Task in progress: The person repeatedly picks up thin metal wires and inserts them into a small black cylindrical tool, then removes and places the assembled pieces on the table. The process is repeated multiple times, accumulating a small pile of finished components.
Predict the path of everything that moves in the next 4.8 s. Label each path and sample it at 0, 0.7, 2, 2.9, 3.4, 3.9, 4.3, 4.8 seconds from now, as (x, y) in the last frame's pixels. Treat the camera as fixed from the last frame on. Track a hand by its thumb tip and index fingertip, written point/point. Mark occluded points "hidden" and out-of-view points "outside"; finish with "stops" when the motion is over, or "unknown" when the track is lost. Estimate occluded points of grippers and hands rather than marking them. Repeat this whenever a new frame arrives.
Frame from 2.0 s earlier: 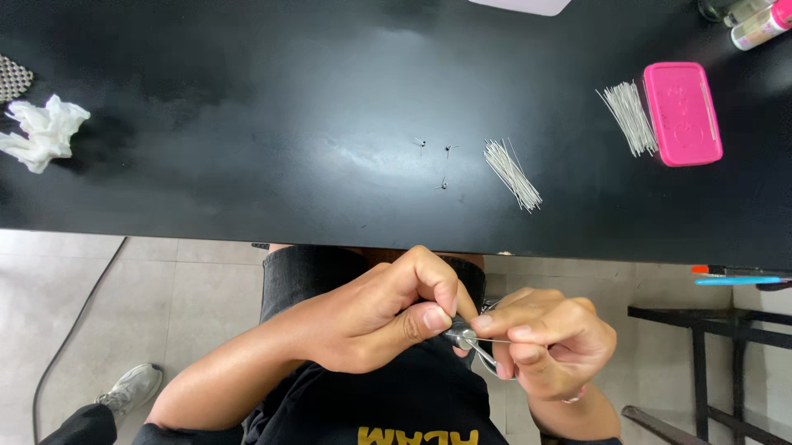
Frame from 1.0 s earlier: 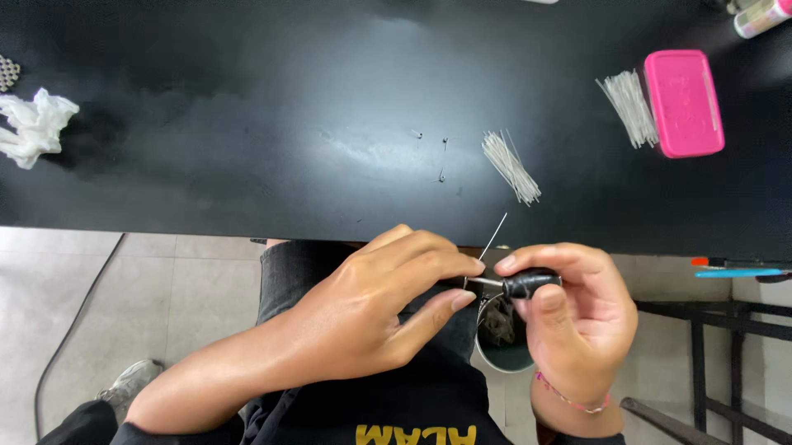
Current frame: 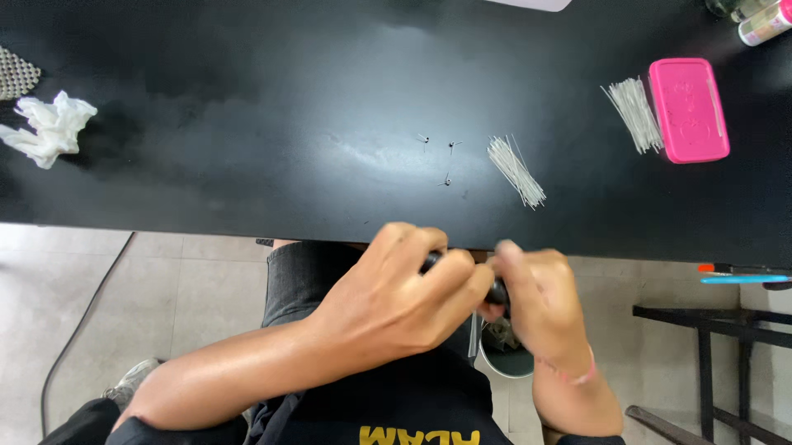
black-handled tool with metal rod: (432, 262) (467, 280) (427, 261) (441, 275) (451, 283) (445, 277) (416, 257) (443, 281)
black cylindrical winding tool: (497, 292) (497, 286) (496, 301) (492, 292) (493, 310) (497, 304) (488, 295) (499, 294)
thin metal wire: (475, 331) (475, 276) hidden (474, 294) hidden hidden hidden hidden
left hand: (475, 275)/(482, 262) (457, 269)/(476, 262) (463, 281)/(447, 291) (447, 261)/(460, 271) (478, 283)/(469, 286) (460, 269)/(458, 281) (445, 267)/(429, 296) (445, 261)/(455, 272)
right hand: (498, 243)/(502, 314) (477, 291)/(495, 289) (526, 278)/(532, 231) (479, 305)/(487, 301) (519, 281)/(489, 249) (533, 336)/(492, 239) (504, 281)/(524, 238) (475, 296)/(474, 246)

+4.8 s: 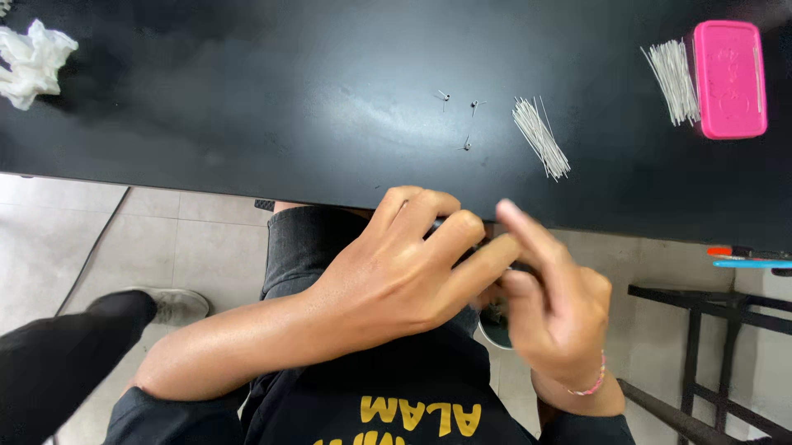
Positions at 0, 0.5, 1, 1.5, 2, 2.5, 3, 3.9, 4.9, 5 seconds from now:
black-handled tool with metal rod: (465, 253) (490, 255) (434, 123) (440, 108) (493, 233) (489, 284) (491, 276) (482, 248) (449, 212) (451, 213)
black cylindrical winding tool: (522, 269) (529, 263) (563, 186) (560, 197) hidden hidden hidden (528, 258) (529, 265) (528, 266)
thin metal wire: hidden (505, 260) (488, 203) (476, 159) (466, 124) stops
thin metal wire: hidden hidden hidden hidden hidden (524, 302) (495, 290) (518, 203) (537, 237) (530, 234)
left hand: (470, 232)/(479, 244) (490, 274)/(485, 259) (440, 149)/(421, 110) (479, 163)/(482, 107) (473, 228)/(470, 214) (472, 264)/(476, 267) (488, 288)/(529, 291) (496, 265)/(510, 239) (493, 232)/(512, 229) (486, 232)/(502, 238)
right hand: (496, 271)/(496, 217) (560, 249)/(498, 202) (539, 157)/(549, 147) (554, 157)/(550, 175) (575, 260)/(574, 256) (552, 316)/(547, 304) (541, 297)/(540, 288) (521, 271)/(554, 245) (527, 279)/(537, 262) (522, 283)/(532, 257)

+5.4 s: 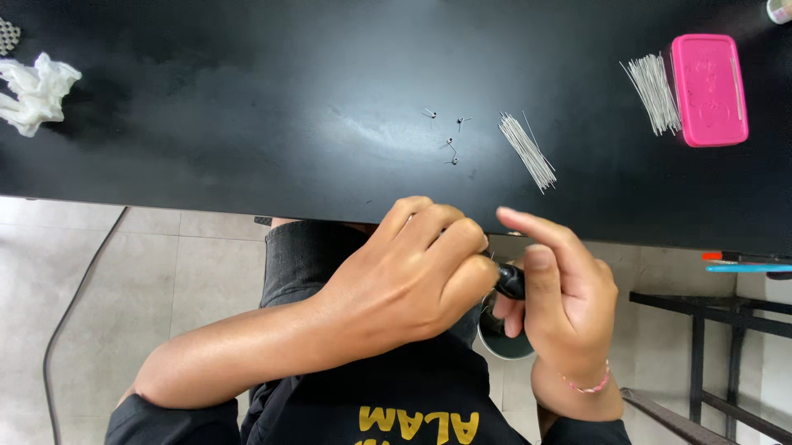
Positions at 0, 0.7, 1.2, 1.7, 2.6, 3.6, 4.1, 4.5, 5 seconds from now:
black-handled tool with metal rod: (442, 232) (459, 258) (463, 267) (461, 268) (461, 264) (454, 261) (463, 258) (471, 256) (426, 142)
black cylindrical winding tool: (511, 282) (511, 283) (510, 296) (503, 294) (508, 290) (504, 289) (511, 279) (506, 262) (545, 198)
thin metal wire: hidden hidden hidden hidden hidden hidden hidden (478, 262) (461, 196)
left hand: (466, 246)/(457, 273) (467, 243)/(481, 254) (477, 256)/(490, 262) (462, 247)/(466, 272) (481, 256)/(462, 268) (448, 238)/(453, 269) (474, 263)/(492, 245) (466, 283)/(444, 291) (429, 171)/(412, 140)
right hand: (539, 245)/(507, 210) (537, 304)/(499, 231) (540, 262)/(516, 228) (521, 278)/(481, 226) (517, 289)/(494, 233) (530, 255)/(504, 214) (533, 251)/(492, 202) (535, 252)/(491, 207) (524, 171)/(531, 154)

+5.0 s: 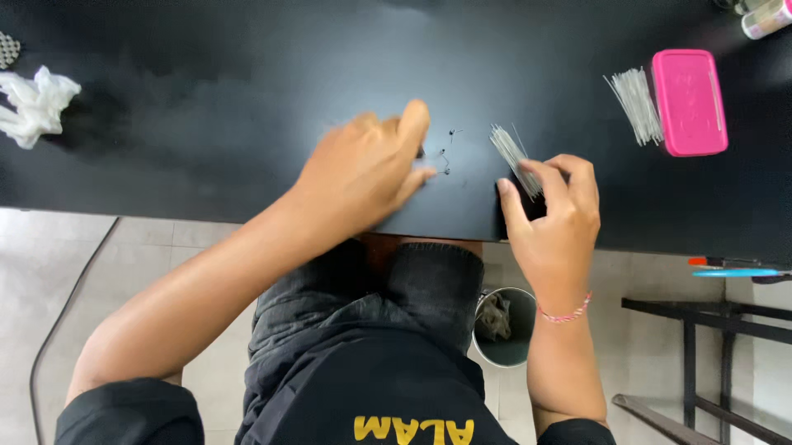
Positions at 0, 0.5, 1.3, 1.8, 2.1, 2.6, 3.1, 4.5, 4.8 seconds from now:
black-handled tool with metal rod: (420, 152) (416, 147) (466, 298) (467, 305) (462, 298) (462, 264) (460, 270) hidden (462, 267)
black cylindrical winding tool: (535, 206) (542, 197) hidden hidden hidden (541, 271) (509, 276) (491, 273) (503, 293)
thin metal wire: (452, 201) (437, 153) stops
thin metal wire: hidden hidden (510, 305) (505, 315) (490, 310) (500, 226) (495, 227) (472, 280) hidden
left hand: (422, 180)/(406, 150) (432, 168)/(416, 148) (448, 279)/(453, 278) (453, 283)/(454, 286) (461, 305)/(499, 303) (476, 277)/(489, 251) (472, 282)/(483, 260) (455, 252)/(455, 270) (474, 255)/(472, 266)
right hand: (514, 180)/(521, 164) (536, 166)/(534, 173) (556, 306)/(554, 298) (537, 330)/(529, 317) (525, 326)/(530, 322) (555, 284)/(551, 254) (504, 289)/(529, 266) (506, 261)/(517, 231) (526, 254)/(490, 234)

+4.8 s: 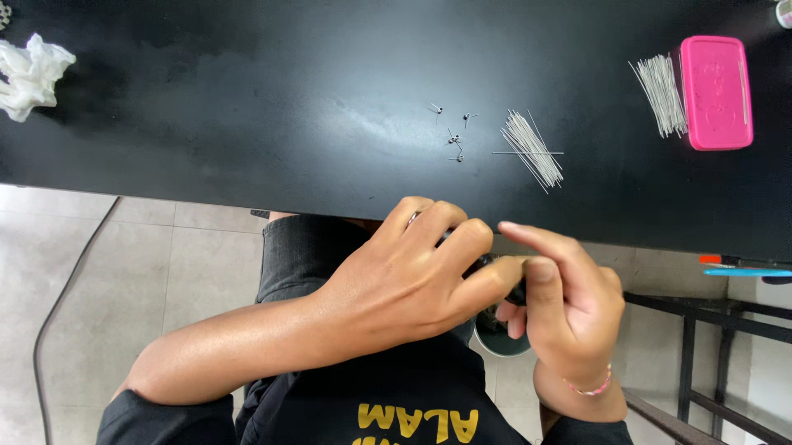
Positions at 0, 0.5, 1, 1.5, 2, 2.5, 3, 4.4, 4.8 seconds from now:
black-handled tool with metal rod: (478, 263) (469, 257) (436, 229) (468, 259) (468, 261) (468, 263) (458, 252) (419, 232) (433, 208)
black cylindrical winding tool: (517, 290) (514, 285) (506, 277) (518, 283) (501, 270) (510, 291) (512, 280) (524, 280) (569, 190)
left hand: (491, 251)/(488, 263) (506, 263)/(480, 262) (479, 250)/(454, 267) (465, 240)/(470, 260) (466, 240)/(480, 243) (478, 246)/(478, 264) (483, 251)/(482, 252) (488, 322)/(499, 278) (452, 240)/(441, 200)
right hand: (544, 251)/(505, 229) (534, 273)/(490, 221) (534, 254)/(555, 205) (505, 273)/(499, 235) (492, 286)/(510, 282) (545, 261)/(512, 227) (545, 310)/(508, 225) (557, 244)/(480, 207) (570, 211)/(568, 191)

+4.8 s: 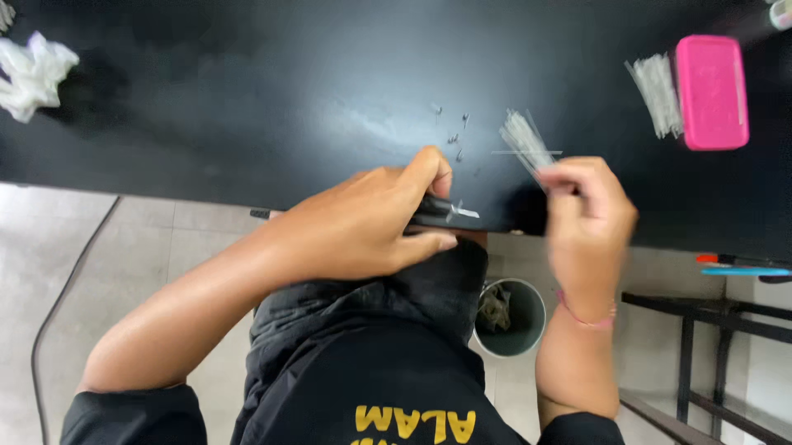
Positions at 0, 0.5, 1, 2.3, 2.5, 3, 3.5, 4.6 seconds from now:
black-handled tool with metal rod: (433, 208) (424, 136) (479, 165) (486, 290) (471, 243) (474, 258) (475, 250) (457, 237)
black cylindrical winding tool: (567, 190) (561, 190) hidden hidden (534, 236) (539, 268) (511, 275) (520, 260)
thin metal wire: (454, 210) (454, 138) hidden (455, 132) stops
thin metal wire: (527, 152) (526, 186) (524, 222) (504, 304) (531, 209) (527, 217) (493, 306) (489, 283)
left hand: (452, 239)/(441, 200) (445, 153)/(414, 134) (485, 203)/(495, 212) (486, 304)/(528, 309) (477, 259)/(510, 241) (493, 270)/(502, 251) (492, 264)/(488, 256) (473, 242)/(511, 234)
right hand: (568, 211)/(565, 191) (552, 151)/(548, 163) (555, 241)/(540, 245) (535, 328)/(540, 321) (568, 226)/(555, 245) (552, 270)/(542, 260) (532, 247)/(532, 280) (506, 268)/(520, 250)

